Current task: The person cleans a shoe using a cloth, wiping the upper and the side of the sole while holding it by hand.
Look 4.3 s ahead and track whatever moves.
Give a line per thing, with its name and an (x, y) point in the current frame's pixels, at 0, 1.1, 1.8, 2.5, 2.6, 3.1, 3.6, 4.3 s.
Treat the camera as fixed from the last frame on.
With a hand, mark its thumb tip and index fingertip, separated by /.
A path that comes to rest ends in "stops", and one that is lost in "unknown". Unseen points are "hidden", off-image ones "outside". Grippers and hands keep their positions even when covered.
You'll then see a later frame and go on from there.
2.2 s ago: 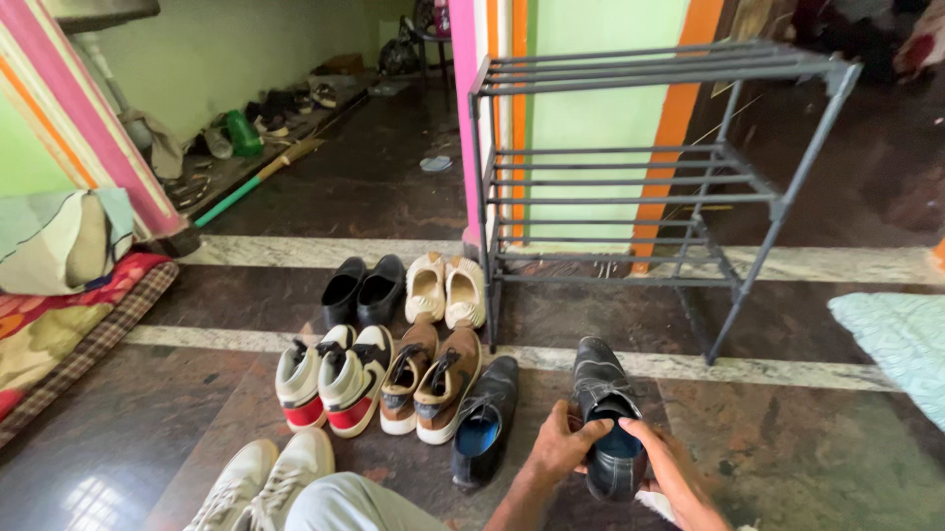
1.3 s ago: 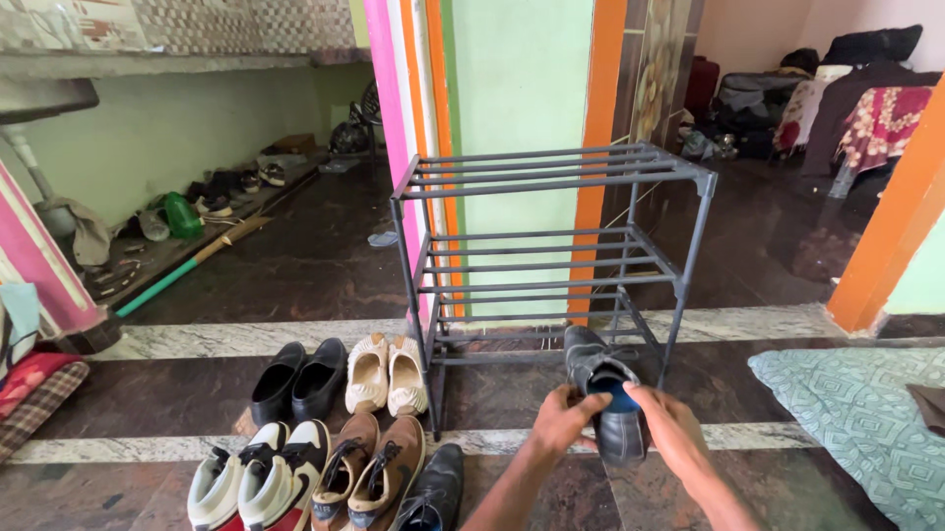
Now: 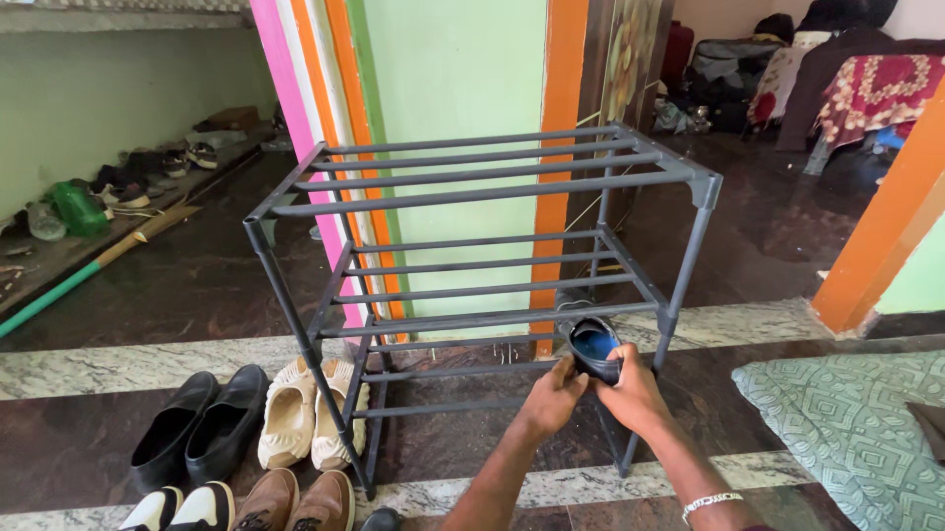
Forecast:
black lace-up leather shoe: (589, 339) (672, 248) stops
black lace-up leather shoe: (381, 521) (381, 521) (381, 521) (381, 521) (499, 420) (501, 413) (534, 447) (526, 444)
left hand: (585, 378)/(567, 356) (533, 357)/(537, 349) (497, 401)/(501, 396) (479, 437)/(482, 433) (479, 439)/(485, 436) (504, 454)/(498, 442) (529, 476)/(505, 460) (536, 467)/(523, 473)
right hand: (591, 380)/(614, 360) (603, 351)/(613, 336) (577, 374)/(587, 362) (515, 435)/(522, 427) (507, 441)/(520, 430) (520, 453)/(532, 433) (570, 483)/(576, 461) (542, 464)/(555, 458)

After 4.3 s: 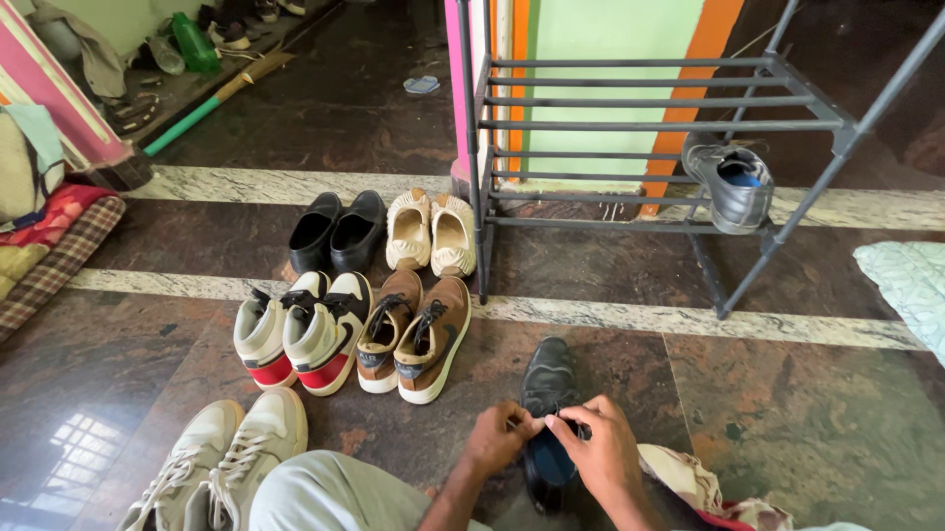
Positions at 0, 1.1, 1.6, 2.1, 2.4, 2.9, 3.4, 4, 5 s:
black lace-up leather shoe: (548, 417) (541, 418) (541, 414) (536, 412) (533, 407) (541, 406) (548, 405) (545, 401) (505, 421)
red and white cloth: (701, 494) (701, 494) (701, 494) (701, 494) (701, 494) (701, 494) (701, 494) (702, 458) (505, 422)
left hand: (542, 421)/(528, 426) (456, 366)/(473, 375) (539, 420)/(529, 400) (536, 414)/(532, 404) (527, 406)/(526, 401) (510, 398)/(510, 389) (527, 400)/(520, 400) (544, 429)/(542, 414) (513, 380)/(513, 377)
right hand: (551, 422)/(565, 415) (684, 392)/(660, 406) (572, 421)/(586, 401) (567, 420)/(581, 396) (558, 428)/(569, 416) (550, 463)/(561, 449) (653, 443)/(654, 419) (726, 429)/(732, 433) (522, 417)/(529, 366)

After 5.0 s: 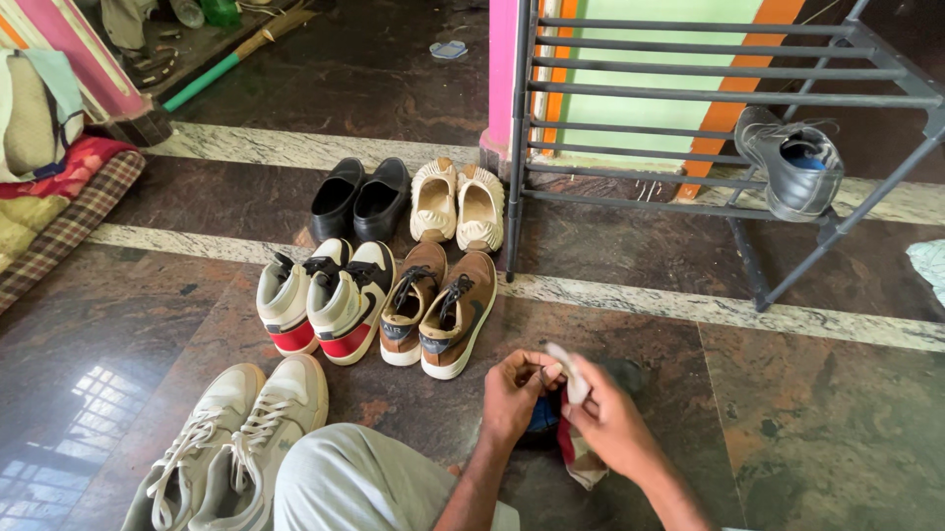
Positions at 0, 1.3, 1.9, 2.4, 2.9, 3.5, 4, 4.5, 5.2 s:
black lace-up leather shoe: (554, 413) (555, 423) (565, 404) (574, 402) (579, 401) (588, 399) (583, 402) (574, 404) (550, 417)
red and white cloth: (576, 420) (558, 400) (570, 386) (651, 360) (737, 344) (752, 348) (719, 357) (631, 401) (590, 399)
left hand: (554, 367)/(553, 364) (570, 400)/(568, 390) (558, 397)/(554, 391) (550, 397)/(552, 391) (560, 399)/(549, 395) (596, 450)/(576, 423) (576, 376)/(557, 386) (565, 406)/(563, 396) (568, 374)/(564, 372)
right hand: (563, 407)/(572, 354) (591, 374)/(589, 351) (625, 367)/(628, 327) (688, 355)/(715, 311) (771, 344)/(813, 307) (755, 353)/(767, 331) (691, 367)/(694, 347) (620, 397)/(621, 394) (561, 398)/(569, 381)

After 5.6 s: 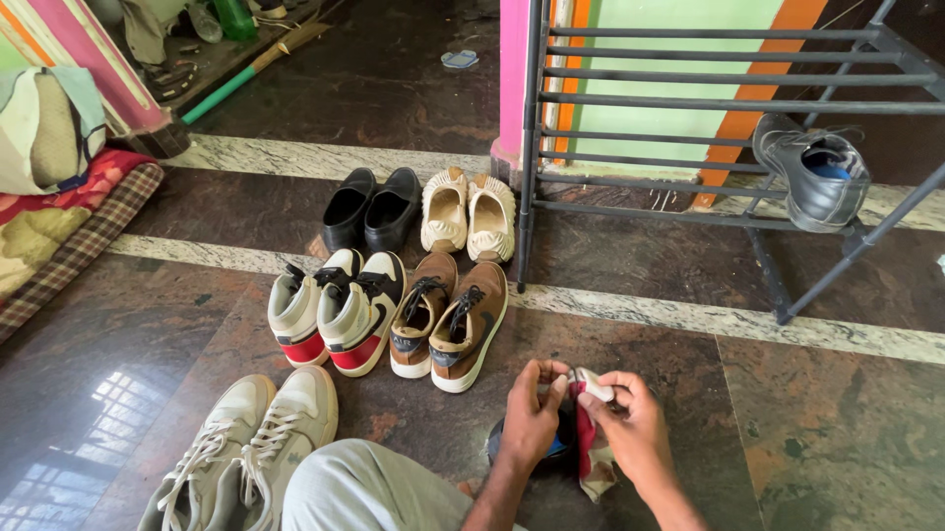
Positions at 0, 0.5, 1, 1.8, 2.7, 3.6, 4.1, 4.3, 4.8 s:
black lace-up leather shoe: (558, 440) (569, 439) (554, 440) (566, 427) (588, 422) (576, 425) (572, 431) (581, 424) (591, 410)
red and white cloth: (591, 432) (597, 424) (588, 455) (604, 404) (694, 454) (600, 502) (624, 503) (636, 455) (636, 446)
left hand: (563, 379)/(561, 373) (584, 406)/(569, 392) (574, 394)/(567, 368) (607, 436)/(570, 388) (575, 391)/(562, 391) (560, 394)/(544, 397) (539, 374)/(512, 409) (571, 402)/(529, 432) (563, 384)/(567, 412)
right hand: (586, 396)/(597, 381) (608, 395)/(612, 382) (571, 416)/(577, 396) (609, 381)/(635, 339) (701, 400)/(680, 396) (576, 470)/(585, 478) (620, 490)/(608, 472) (633, 459)/(639, 402) (637, 438)/(647, 406)

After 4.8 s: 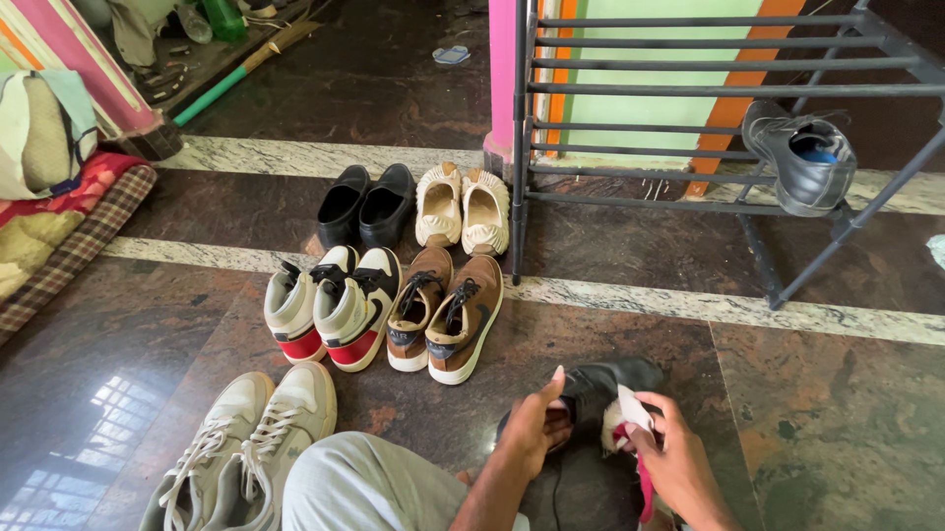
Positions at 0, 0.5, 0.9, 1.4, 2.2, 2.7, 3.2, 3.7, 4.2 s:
black lace-up leather shoe: (585, 401) (596, 377) (589, 385) (601, 429) (601, 419) (593, 416) (596, 420) (586, 409) (587, 403)
red and white cloth: (629, 435) (629, 396) (651, 390) (625, 425) (618, 404) (614, 397) (608, 411) (619, 405) (614, 422)
left hand: (556, 377)/(561, 404) (585, 380)/(593, 376) (544, 385)/(561, 384) (573, 391)/(607, 402) (601, 428)/(601, 430) (607, 443)/(594, 436) (565, 408)/(591, 402) (551, 388)/(582, 381) (581, 395)/(602, 397)
right hand: (630, 427)/(639, 395) (647, 405)/(655, 375) (660, 401)/(676, 392) (627, 408)/(630, 395) (629, 422)/(618, 397) (634, 429)/(613, 389) (633, 454)/(593, 409) (627, 450)/(608, 395) (624, 440)/(618, 394)

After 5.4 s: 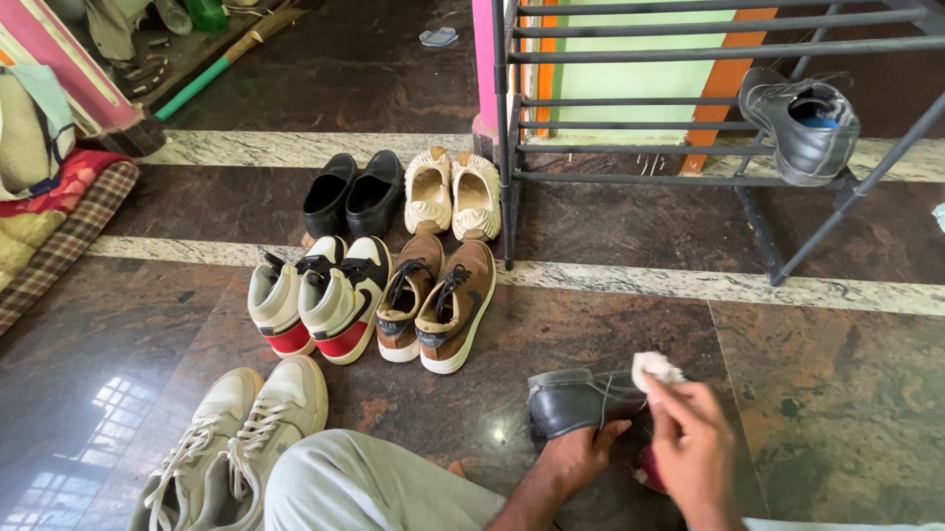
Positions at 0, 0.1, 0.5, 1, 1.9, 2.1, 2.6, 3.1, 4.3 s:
black lace-up leather shoe: (598, 401) (594, 402) (593, 398) (597, 389) (582, 386) (581, 387) (612, 384) (624, 384) (594, 390)
red and white cloth: (654, 381) (622, 377) (599, 392) (631, 464) (657, 425) (627, 412) (563, 375) (554, 377) (681, 395)
left hand: (623, 428)/(620, 417) (619, 431)/(624, 413) (623, 462)/(633, 437) (614, 420)/(605, 425) (637, 446)/(622, 391) (610, 397)/(610, 385) (614, 429)/(621, 418) (606, 415)/(616, 408) (618, 410)/(617, 401)
right hand: (659, 407)/(651, 377) (626, 410)/(615, 381) (602, 428)/(581, 420) (627, 443)/(615, 435) (674, 393)/(700, 359) (648, 386)/(646, 369) (560, 420)/(543, 393) (547, 401)/(546, 388) (716, 368)/(729, 352)

